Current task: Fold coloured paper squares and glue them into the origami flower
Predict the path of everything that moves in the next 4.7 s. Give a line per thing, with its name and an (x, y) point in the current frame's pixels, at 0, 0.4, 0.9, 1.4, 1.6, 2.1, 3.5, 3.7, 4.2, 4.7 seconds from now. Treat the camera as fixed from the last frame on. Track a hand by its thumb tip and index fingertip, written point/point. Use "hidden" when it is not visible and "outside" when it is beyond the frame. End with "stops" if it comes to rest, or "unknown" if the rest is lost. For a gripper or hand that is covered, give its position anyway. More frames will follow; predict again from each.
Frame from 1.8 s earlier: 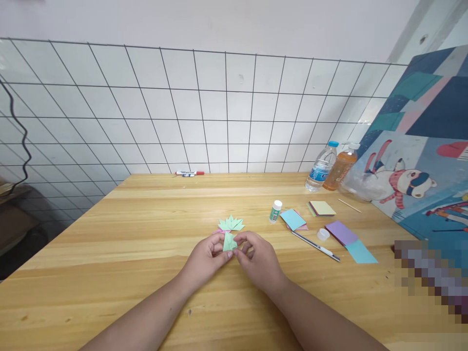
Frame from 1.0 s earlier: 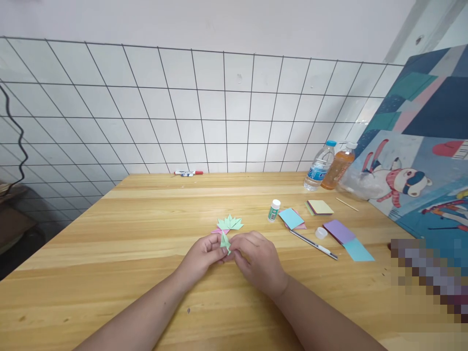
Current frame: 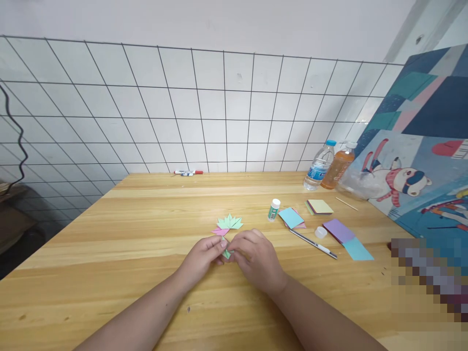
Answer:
small green folded paper piece: (226, 252) (228, 244) (227, 248) (229, 247) (229, 249) (224, 248) (229, 238) (228, 240) (231, 243) (231, 250)
left hand: (228, 240)/(231, 254) (236, 252)/(235, 252) (231, 245)/(233, 251) (232, 244)/(227, 249) (232, 243)/(230, 242) (227, 239)/(221, 247) (235, 246)/(234, 251) (235, 247)/(234, 251) (233, 248)/(232, 250) (234, 253)/(230, 259)
right hand: (236, 251)/(228, 253) (237, 247)/(233, 246) (240, 247)/(230, 249) (230, 250)/(234, 252) (229, 252)/(233, 253) (233, 261)/(229, 243) (234, 244)/(233, 237) (232, 245)/(233, 243) (236, 237)/(237, 247) (237, 239)/(240, 246)

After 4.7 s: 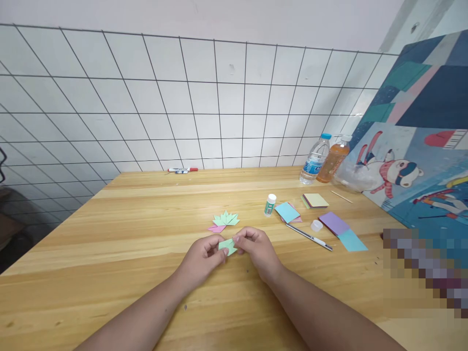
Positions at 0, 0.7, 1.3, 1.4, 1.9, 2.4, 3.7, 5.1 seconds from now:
small green folded paper piece: (227, 247) (225, 234) (228, 245) (227, 243) (229, 246) (228, 246) (225, 246) (224, 240)
left hand: (230, 250)/(226, 256) (225, 236)/(223, 239) (229, 243)/(225, 251) (227, 241)/(226, 248) (229, 245)/(229, 250) (228, 245)/(228, 252) (226, 238)/(226, 239) (230, 245)/(229, 233)
right hand: (233, 236)/(236, 243) (228, 245)/(231, 252) (231, 237)/(227, 242) (235, 233)/(229, 245) (235, 235)/(231, 240) (230, 240)/(229, 243) (234, 242)/(230, 239) (232, 244)/(229, 241)

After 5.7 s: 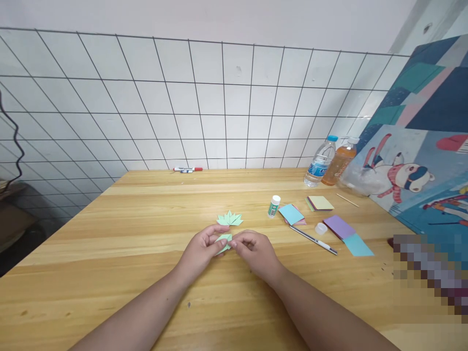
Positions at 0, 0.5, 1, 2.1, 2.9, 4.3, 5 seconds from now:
small green folded paper piece: (224, 242) (229, 248) (233, 244) (234, 260) (228, 254) (220, 252) (229, 237)
left hand: (230, 239)/(230, 230) (233, 247)/(232, 230) (233, 253)/(235, 232) (237, 252)/(234, 261) (232, 242)/(230, 247) (227, 237)/(228, 229) (234, 243)/(233, 246)
right hand: (233, 243)/(231, 248) (232, 245)/(233, 246) (237, 234)/(239, 238) (233, 241)/(242, 256) (231, 248)/(235, 257) (235, 253)/(226, 248) (235, 238)/(235, 241)

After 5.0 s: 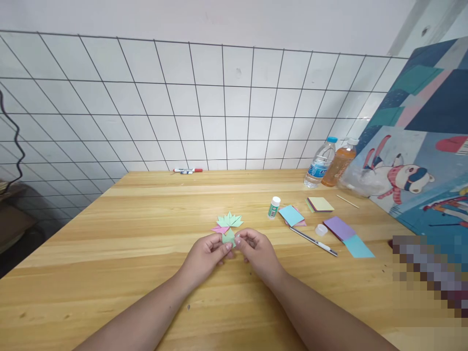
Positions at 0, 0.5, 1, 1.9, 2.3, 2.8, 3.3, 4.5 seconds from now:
small green folded paper piece: (229, 239) (231, 240) (258, 241) (261, 253) stops
green spiky origami flower: (230, 221) (230, 221) (229, 222) (235, 241) (234, 239) (233, 235) (233, 235) (231, 240)
pink folded paper piece: (221, 230) (221, 230) (224, 238) (232, 254) hidden hidden hidden (231, 256)
green and white glue stick: (274, 207) (274, 207) (274, 207) (271, 209) (227, 248) (224, 246) (225, 247) (261, 226)
left hand: (234, 244)/(233, 248) (233, 245)/(231, 248) (229, 248)/(232, 229) (237, 253)/(239, 239) (232, 253)/(229, 239) (224, 252)/(224, 238) (223, 252)/(225, 238) (230, 251)/(232, 242)
right hand: (235, 239)/(236, 242) (236, 242)/(236, 239) (257, 236)/(253, 216) (266, 214)/(266, 207) (237, 253)/(222, 244) (227, 258)/(222, 258) (228, 266)/(232, 267) (269, 217)/(262, 219)

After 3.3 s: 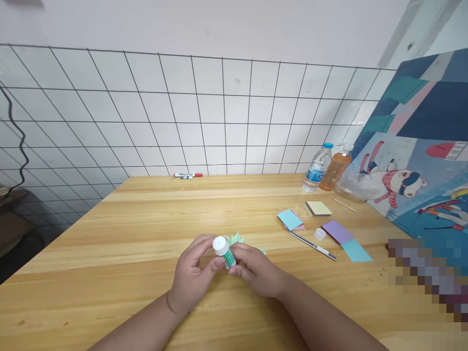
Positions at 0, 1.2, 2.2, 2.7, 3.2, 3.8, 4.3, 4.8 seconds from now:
green spiky origami flower: (235, 240) (231, 244) (231, 261) (231, 261) (231, 261) (237, 248) (238, 253) (238, 253)
pink folded paper piece: hidden (231, 261) (237, 277) (237, 277) (237, 277) (241, 272) stops
green and white glue stick: (224, 252) (260, 230) (236, 244) (222, 239) (223, 237) (260, 236) (247, 242) (244, 241)
left hand: (223, 256)/(225, 242) (230, 255)/(232, 247) (237, 257)/(233, 242) (221, 241)/(220, 233) (223, 241)/(219, 237) (242, 287)/(245, 267) (243, 292)/(246, 274) (243, 292)/(242, 281)
right hand: (228, 270)/(232, 271) (268, 221)/(262, 223) (251, 230)/(241, 238) (238, 240)/(228, 243) (240, 243)/(232, 234) (260, 225)/(259, 232) (242, 242)/(249, 247) (240, 242)/(246, 245)

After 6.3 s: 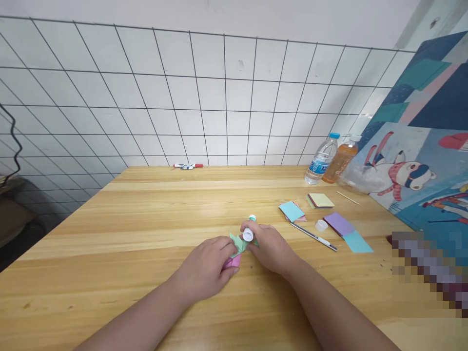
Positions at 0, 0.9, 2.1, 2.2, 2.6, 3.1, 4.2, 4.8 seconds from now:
green and white glue stick: (249, 230) (252, 235) (248, 234) (248, 234) (248, 234) (269, 219) (262, 239) (256, 240)
left hand: (234, 266)/(238, 258) (236, 264)/(242, 263) (235, 264)/(237, 268) (235, 264)/(237, 268) (235, 263)/(235, 269) (237, 262)/(239, 267) (237, 263)/(237, 263) (237, 263)/(240, 260)
right hand: (251, 245)/(242, 233) (244, 234)/(250, 238) (240, 237)/(248, 239) (239, 236)/(248, 238) (240, 237)/(247, 237) (263, 218)/(261, 213) (259, 241)/(256, 245) (252, 241)/(255, 245)

